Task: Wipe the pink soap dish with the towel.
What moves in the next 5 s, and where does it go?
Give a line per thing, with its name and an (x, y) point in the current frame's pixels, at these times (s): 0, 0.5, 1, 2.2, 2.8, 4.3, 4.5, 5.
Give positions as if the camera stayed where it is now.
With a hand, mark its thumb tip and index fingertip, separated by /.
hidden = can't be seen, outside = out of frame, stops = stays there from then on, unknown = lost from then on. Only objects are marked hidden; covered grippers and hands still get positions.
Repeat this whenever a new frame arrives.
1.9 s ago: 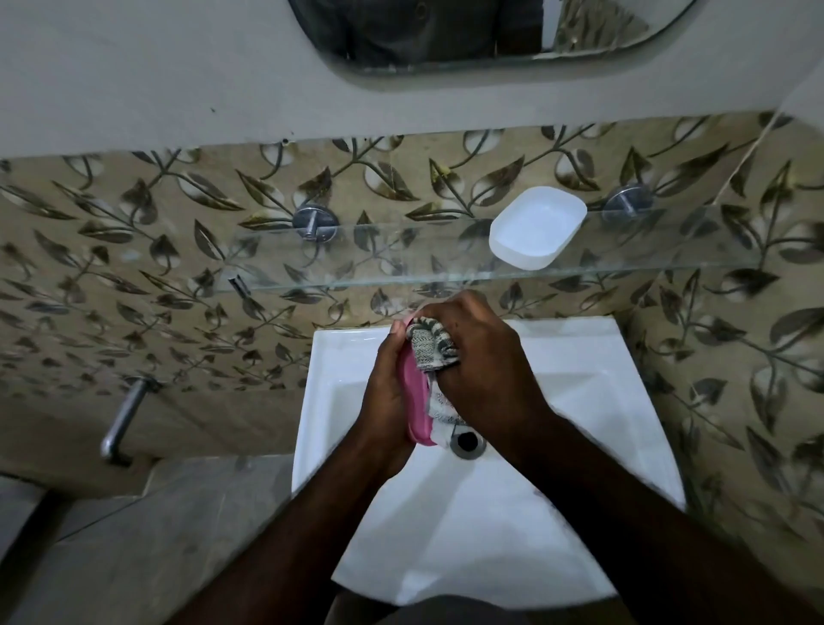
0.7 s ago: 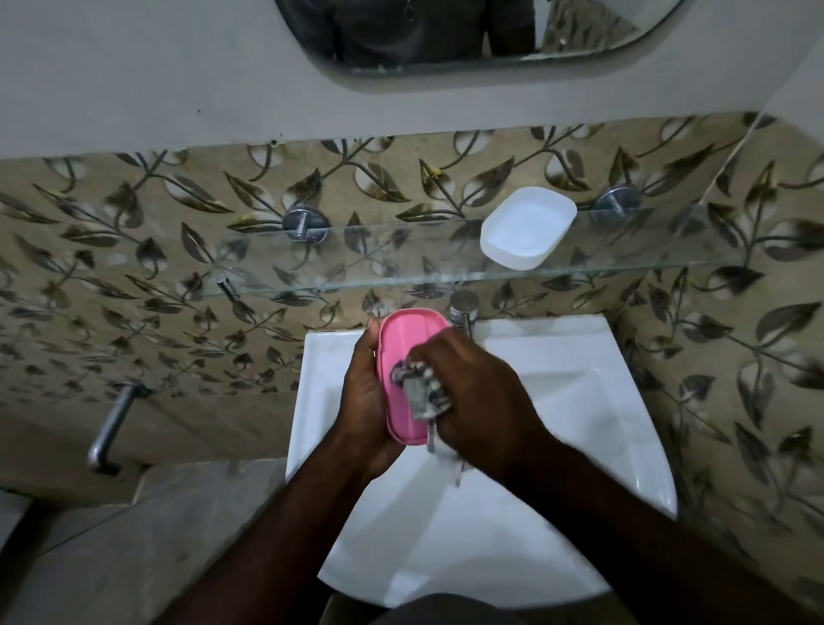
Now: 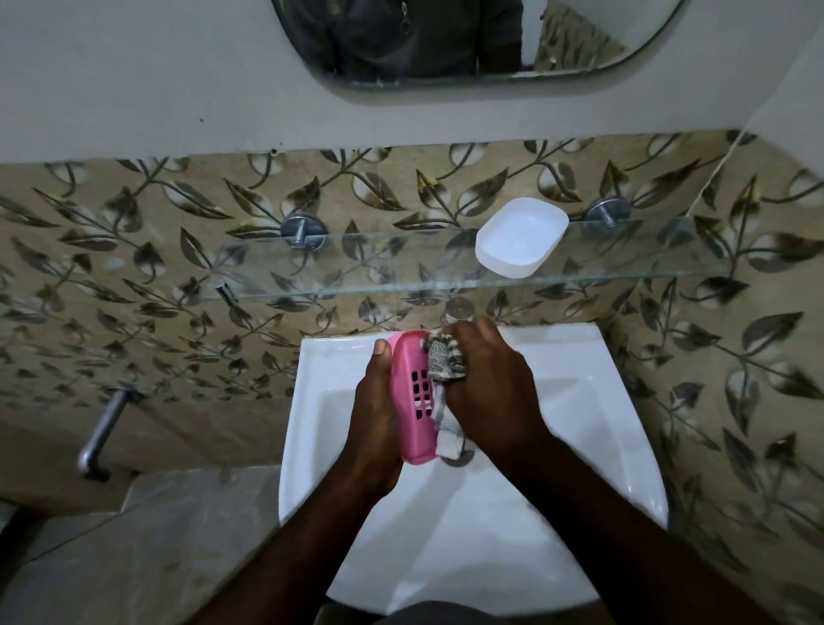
pink soap dish: (417, 396) (435, 398) (435, 398) (412, 387) (437, 370) (411, 371) (436, 343) (422, 381)
checkered towel: (447, 387) (470, 394) (471, 399) (475, 447) (468, 440) (434, 372) (407, 403) (455, 377)
left hand: (386, 341)/(434, 347) (409, 335)/(459, 351) (410, 338)/(455, 347) (348, 343)/(394, 360) (435, 389)/(424, 344) (407, 380)/(423, 371) (413, 376)/(422, 366) (394, 398)/(432, 361)
right hand: (448, 359)/(444, 342) (457, 345)/(472, 350) (455, 345)/(467, 350) (443, 408)/(451, 390) (466, 390)/(465, 398) (458, 385)/(437, 323) (432, 397)/(396, 339) (459, 387)/(454, 329)

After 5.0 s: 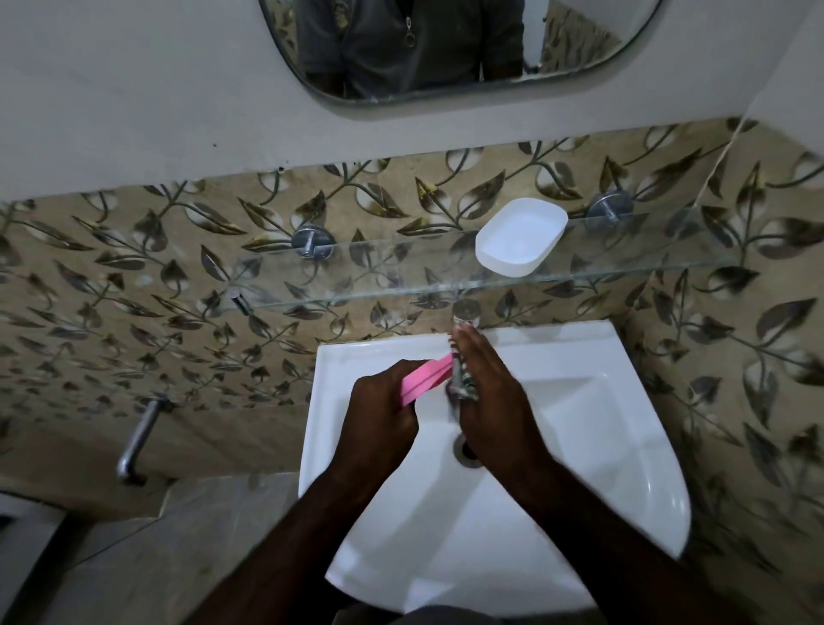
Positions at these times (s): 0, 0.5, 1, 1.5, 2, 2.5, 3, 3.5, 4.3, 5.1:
pink soap dish: (426, 380) (412, 379) (392, 393) (343, 354) (338, 375) (359, 367) (406, 365) (390, 360) (356, 339) hidden
checkered towel: (460, 376) (449, 399) (432, 389) (379, 347) (355, 382) (393, 363) (447, 356) (435, 354) (411, 382) (431, 368)
left hand: (399, 397)/(435, 361) (387, 396)/(414, 369) (401, 395)/(402, 406) (348, 359)/(351, 370) (352, 369)/(345, 395) (367, 377)/(370, 389) (404, 364)/(409, 359) (381, 372)/(409, 353) (357, 340)/(350, 327) (371, 382)/(377, 373)
right hand: (465, 387)/(457, 330) (452, 381)/(446, 327) (417, 387)/(397, 346) (374, 353)/(373, 303) (343, 365)/(346, 325) (384, 365)/(377, 316) (449, 371)/(431, 330) (438, 364)/(428, 311) (407, 338)/(406, 296) (369, 376)/(352, 333)

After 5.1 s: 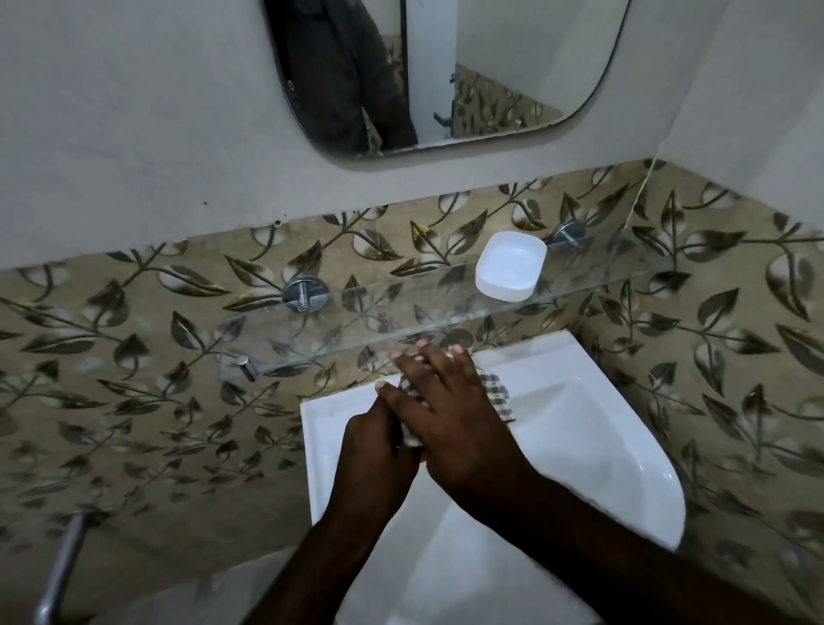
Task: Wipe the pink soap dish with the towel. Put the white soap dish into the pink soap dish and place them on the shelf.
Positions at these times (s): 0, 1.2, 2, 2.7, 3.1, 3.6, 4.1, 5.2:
pink soap dish: hidden (401, 424) (412, 444) (433, 383) (362, 349) (375, 335) (401, 374) (347, 364)
checkered towel: (463, 399) (463, 412) (437, 460) (512, 378) (442, 296) stops
white soap dish lid: (510, 265) (510, 265) (510, 265) (510, 265) (510, 265) (507, 267) (426, 330) (356, 330)
left hand: (411, 425)/(420, 415) (379, 430)/(378, 413) (399, 447)/(402, 429) (407, 370)/(409, 356) (332, 338)/(316, 308) (347, 323)/(341, 301) (368, 311)/(378, 309) (315, 299)/(357, 291)
right hand: (418, 418)/(389, 378) (449, 418)/(448, 390) (454, 502)/(428, 462) (514, 318)/(507, 309) (454, 233)/(467, 208) (514, 314)/(498, 285) (422, 261)/(411, 274) (337, 391)/(345, 285)

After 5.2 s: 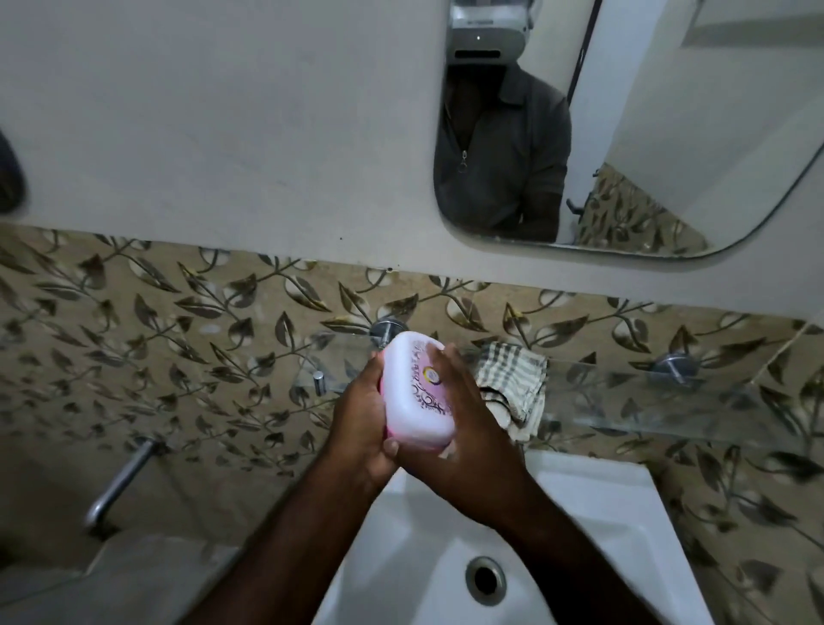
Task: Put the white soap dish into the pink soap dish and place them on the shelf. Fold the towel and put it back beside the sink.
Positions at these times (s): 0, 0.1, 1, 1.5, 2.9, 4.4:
pink soap dish: (402, 415) (397, 409) (431, 390) (430, 382) stops
checkered towel: (511, 387) (511, 387) (511, 387) (512, 385) (567, 568) (618, 483)
white soap dish lid: (420, 389) (413, 377) (437, 359) stops
left hand: (396, 349)/(434, 353) (386, 342)/(414, 345) (408, 361)/(415, 346) (477, 403)/(479, 391) (573, 533)/(563, 535) (593, 538)/(601, 491)
right hand: (383, 442)/(425, 347) (381, 431)/(412, 352) (412, 399)/(435, 337) (501, 405)/(506, 379) (587, 516)/(569, 484) (619, 508)/(626, 499)

